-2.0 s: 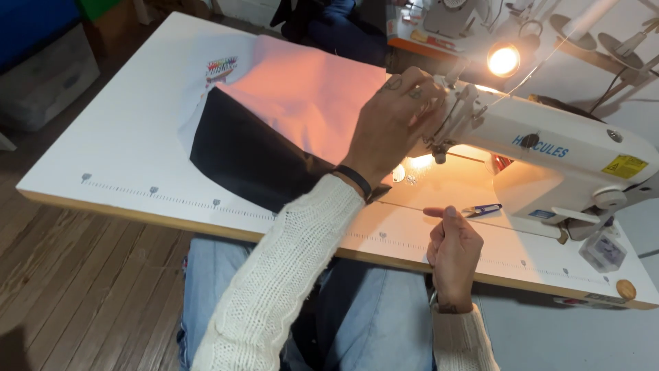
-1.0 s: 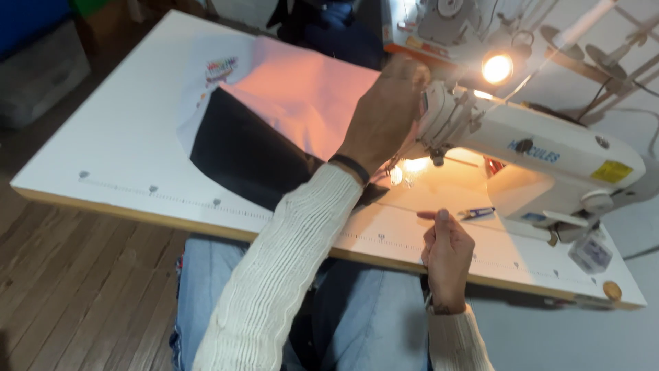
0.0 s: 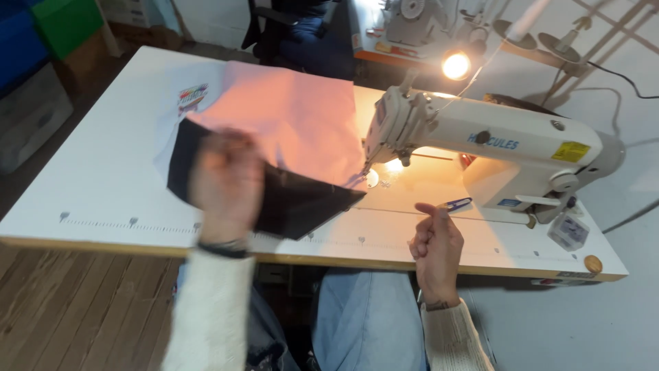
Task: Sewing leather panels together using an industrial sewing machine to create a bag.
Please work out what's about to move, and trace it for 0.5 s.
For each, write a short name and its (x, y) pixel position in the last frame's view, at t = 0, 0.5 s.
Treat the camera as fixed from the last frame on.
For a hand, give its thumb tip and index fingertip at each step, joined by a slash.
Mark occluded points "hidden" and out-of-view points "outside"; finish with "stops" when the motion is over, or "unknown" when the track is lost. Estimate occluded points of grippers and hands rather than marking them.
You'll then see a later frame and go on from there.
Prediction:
left hand: (219, 138)/(217, 136) (355, 194)/(366, 151)
right hand: (445, 208)/(419, 205) (382, 232)/(384, 233)

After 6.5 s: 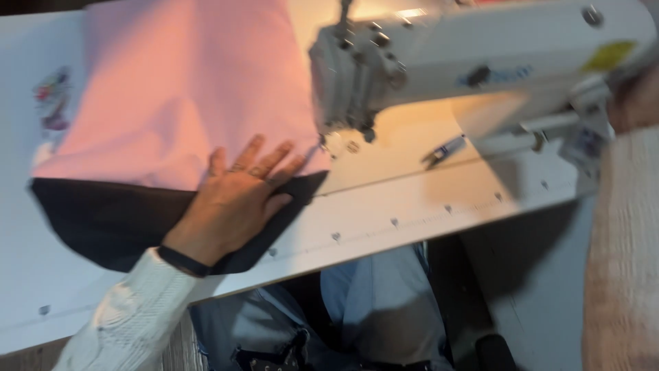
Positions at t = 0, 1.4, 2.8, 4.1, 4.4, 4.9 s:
pink, white and black leather bag: (185, 129) (187, 117) (64, 219) (36, 202) (2, 251) outside
left hand: (288, 203)/(302, 161) (283, 196)/(297, 150) (179, 279)/(191, 221) (162, 166)/(166, 129) (102, 240)/(145, 231) (115, 224)/(108, 169)
right hand: (651, 51)/(631, 32) (404, 247)/(403, 241) (261, 200)/(252, 173) (215, 250)/(214, 250) (215, 193)/(196, 175) (191, 165)/(185, 158)

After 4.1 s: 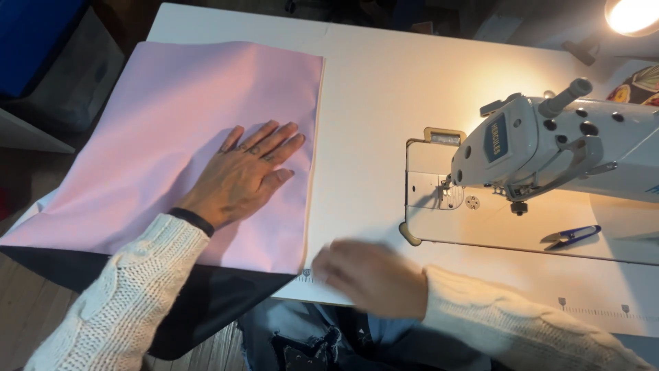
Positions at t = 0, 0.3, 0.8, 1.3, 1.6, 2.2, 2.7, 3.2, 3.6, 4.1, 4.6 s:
pink, white and black leather bag: (185, 180) (156, 220) (144, 208) (220, 130) (275, 115) (283, 141) stops
blue thread snips: (571, 237) (571, 237) (571, 237) (571, 237) (571, 237) (571, 237) (559, 259) (558, 306) (557, 353) outside (264, 328)
white sewing thread: hidden hidden hidden hidden hidden hidden hidden hidden (330, 336) (245, 356) (219, 370)
left hand: (291, 175)/(302, 141) (230, 233)/(260, 232) (237, 217)/(244, 165) (270, 191)/(307, 166) (286, 196)/(327, 183) (227, 365)/(215, 368) (284, 341)/(299, 339) outside/(249, 349) (283, 338)/(287, 330) (193, 365)/outside outside
right hand: (327, 276)/(322, 274) (345, 219)/(332, 197) (317, 182)/(311, 172) (388, 259)/(387, 252) (392, 335)/(392, 301) (546, 344)/(565, 293) (570, 291)/(567, 275) (648, 311)/(640, 322) outside/(551, 363) outside/(431, 355) (268, 327)/(304, 310)

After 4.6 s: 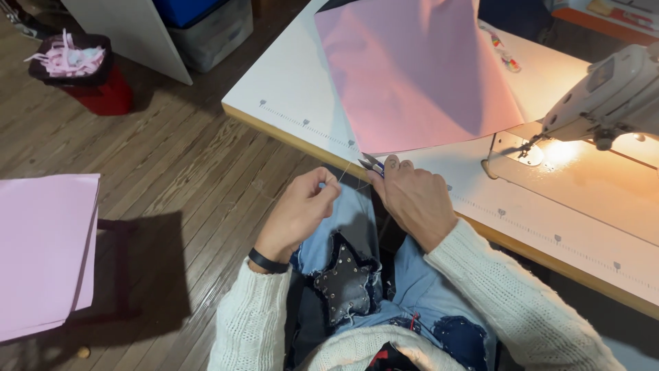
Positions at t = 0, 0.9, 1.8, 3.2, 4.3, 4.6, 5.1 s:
pink, white and black leather bag: (410, 62) (410, 62) (413, 42) outside stops
blue thread snips: (375, 166) (365, 157) outside outside stops
left hand: (337, 191)/(338, 201) (339, 198)/(338, 209) (368, 127)/(367, 100) (554, 41)/(551, 75) (488, 152)/(512, 118) (595, 142)/(578, 151) (523, 65)/(518, 85)
right hand: (373, 172)/(399, 174) (364, 165)/(385, 174) outside (552, 192)/(564, 180) (575, 199)/(578, 198) (615, 216)/(621, 218) (617, 243)/(613, 245)

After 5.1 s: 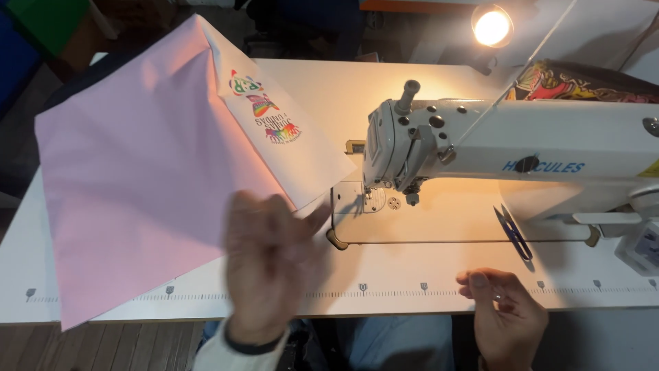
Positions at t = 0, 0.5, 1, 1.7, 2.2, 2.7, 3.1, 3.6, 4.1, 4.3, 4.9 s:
blue thread snips: (513, 234) (513, 234) (513, 234) (513, 234) (513, 234) (513, 234) (513, 234) (513, 234) (515, 242) (506, 260) outside
left hand: (243, 226)/(260, 236) (181, 340)/(168, 331) (348, 249)/(354, 241) (390, 176)/(390, 172) (356, 312)/(380, 296) (360, 197)/(359, 200) (356, 201)/(355, 204) outside outside outside outside
right hand: (474, 279)/(472, 280) (376, 243)/(359, 264) (442, 288)/(429, 296) (389, 216)/(375, 224) outside (443, 152)/(437, 163) (432, 205)/(432, 239) outside (513, 251)/(528, 246) (516, 271)/(523, 269) outside

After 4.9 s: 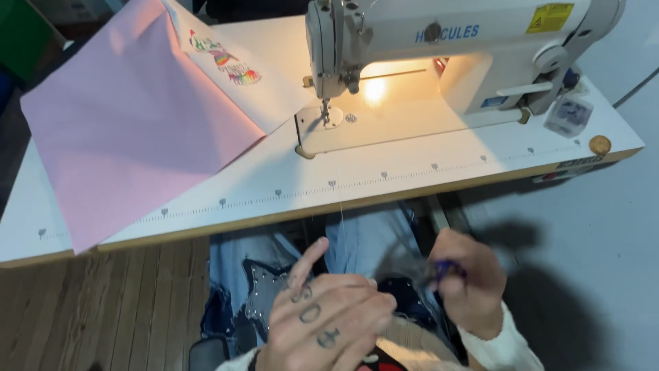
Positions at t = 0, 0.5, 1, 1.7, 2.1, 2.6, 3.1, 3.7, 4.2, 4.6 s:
blue thread snips: (438, 271) (405, 289) (401, 298) (424, 144) (432, 89) stops
white sewing thread: (343, 227) (337, 222) (334, 220) (348, 221) (305, 122) (317, 126) (296, 115) (309, 134) (320, 100) (328, 94)
left hand: (381, 314)/(386, 302) (373, 317)/(379, 313) (366, 302)/(373, 305) (377, 261)/(374, 246) (300, 123)/(310, 124) (318, 127)/(323, 124) (290, 127)/(286, 112) (303, 128)/(302, 128) (301, 92)/(301, 90) (318, 87)/(320, 85)
right hand: (448, 281)/(434, 251) (390, 288)/(411, 267) (385, 297)/(408, 276) (422, 134)/(418, 103) (342, 154)/(335, 152) (320, 136)/(315, 119) (303, 129)/(302, 116) (317, 153)/(316, 139) (330, 101)/(324, 97) (339, 94)/(342, 95)

